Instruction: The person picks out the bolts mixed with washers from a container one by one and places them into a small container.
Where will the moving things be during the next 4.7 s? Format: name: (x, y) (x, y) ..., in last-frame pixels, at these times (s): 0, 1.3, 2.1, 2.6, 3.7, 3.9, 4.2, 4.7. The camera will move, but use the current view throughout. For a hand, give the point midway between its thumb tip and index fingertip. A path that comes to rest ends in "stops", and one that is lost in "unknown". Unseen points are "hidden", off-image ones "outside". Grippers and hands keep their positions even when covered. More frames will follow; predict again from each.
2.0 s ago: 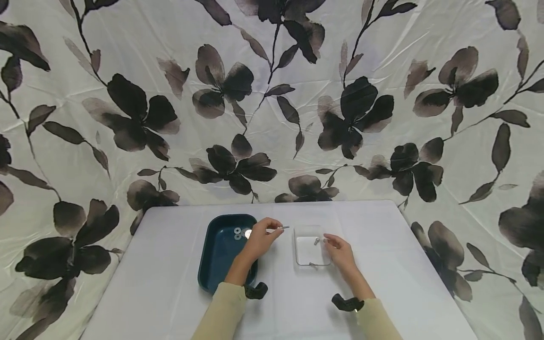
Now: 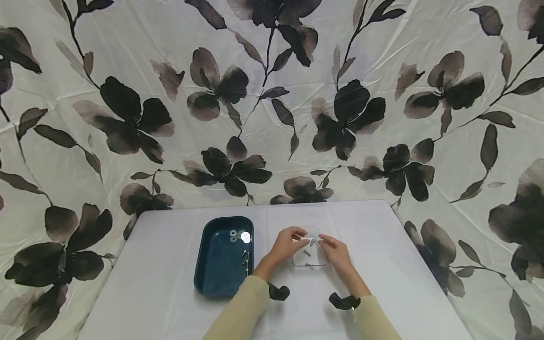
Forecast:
left hand: (299, 235) (275, 238) (234, 228) (229, 233) (238, 246) (239, 248) (236, 248) (233, 248)
right hand: (311, 238) (309, 229) (272, 230) (250, 241) (242, 253) stops

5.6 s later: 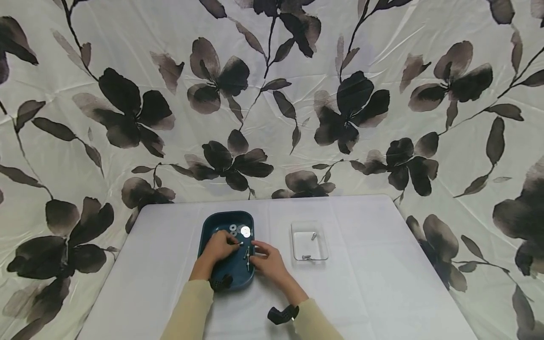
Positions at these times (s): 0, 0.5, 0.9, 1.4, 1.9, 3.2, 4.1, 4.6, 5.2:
short silver hex bolt: (241, 244) (243, 238) (245, 235) (246, 227) (246, 227) (249, 237) (262, 237) (276, 237) (296, 238)
left hand: (232, 244) (234, 237) (236, 235) (237, 228) (237, 227) (240, 236) (256, 238) (269, 236) (288, 237)
right hand: (244, 247) (244, 248) (245, 248) (245, 249) (249, 240) (314, 225) (314, 232) stops

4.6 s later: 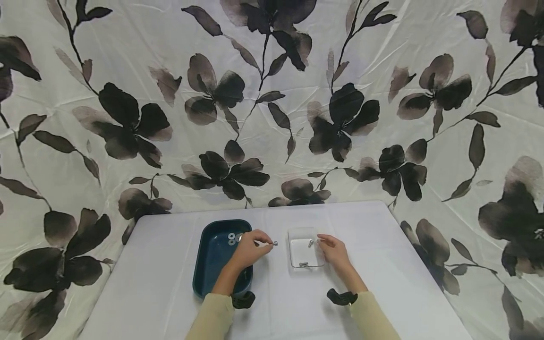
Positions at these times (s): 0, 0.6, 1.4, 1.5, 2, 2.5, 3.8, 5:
short silver hex bolt: (273, 244) (293, 244) (306, 242) (307, 242) (308, 252) stops
left hand: (266, 243) (285, 244) (297, 241) (297, 241) (297, 241) (291, 242) (248, 236) (230, 249)
right hand: (311, 237) (310, 237) (309, 238) (309, 237) (309, 237) (309, 238) (264, 226) (240, 252)

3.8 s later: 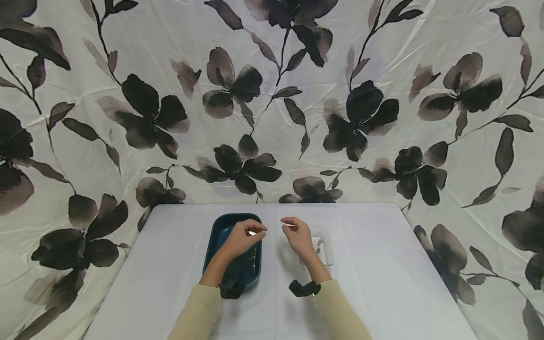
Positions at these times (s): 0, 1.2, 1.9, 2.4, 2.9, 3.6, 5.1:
long silver bolt: (255, 254) (255, 254) (254, 255) (252, 252) (249, 251) (250, 251) (250, 229)
left hand: (259, 231) (241, 242) (245, 253) (242, 250) (238, 251) (238, 251) (241, 228)
right hand: (274, 222) (250, 246) (250, 248) (250, 248) (250, 248) (251, 248) (281, 235)

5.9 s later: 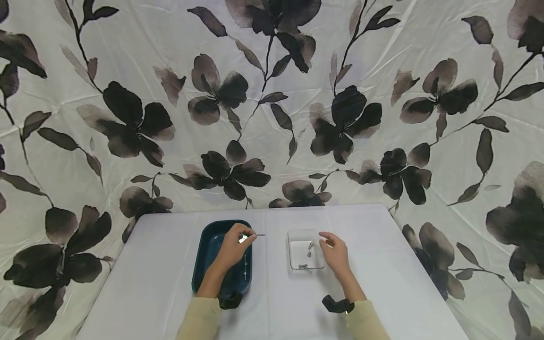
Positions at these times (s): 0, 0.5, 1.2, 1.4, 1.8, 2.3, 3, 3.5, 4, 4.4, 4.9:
long silver bolt: (258, 235) (272, 238) (288, 243) (293, 243) (303, 244) (312, 243) (307, 264) stops
left hand: (248, 235) (262, 237) (277, 240) (283, 241) (292, 241) (302, 240) (303, 241) (298, 240) (288, 241) (274, 239) (250, 236)
right hand: (311, 235) (310, 242) (310, 243) (309, 244) (310, 243) (310, 243) (310, 243) (310, 243) (312, 243) (310, 234) (289, 232)

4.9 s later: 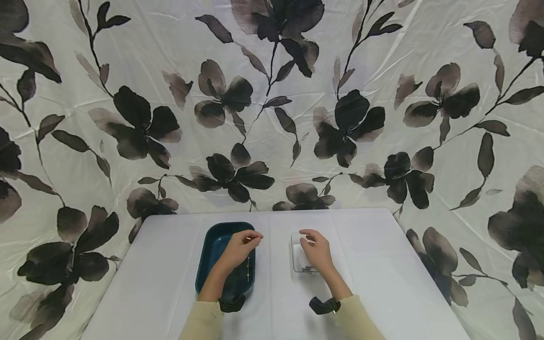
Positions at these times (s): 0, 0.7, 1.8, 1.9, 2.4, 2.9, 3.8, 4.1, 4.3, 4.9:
left hand: (253, 237) (235, 234) (238, 252) (240, 253) (242, 254) (241, 254) (241, 255) (242, 257) (241, 259) (235, 259)
right hand: (292, 233) (257, 241) (244, 254) stops

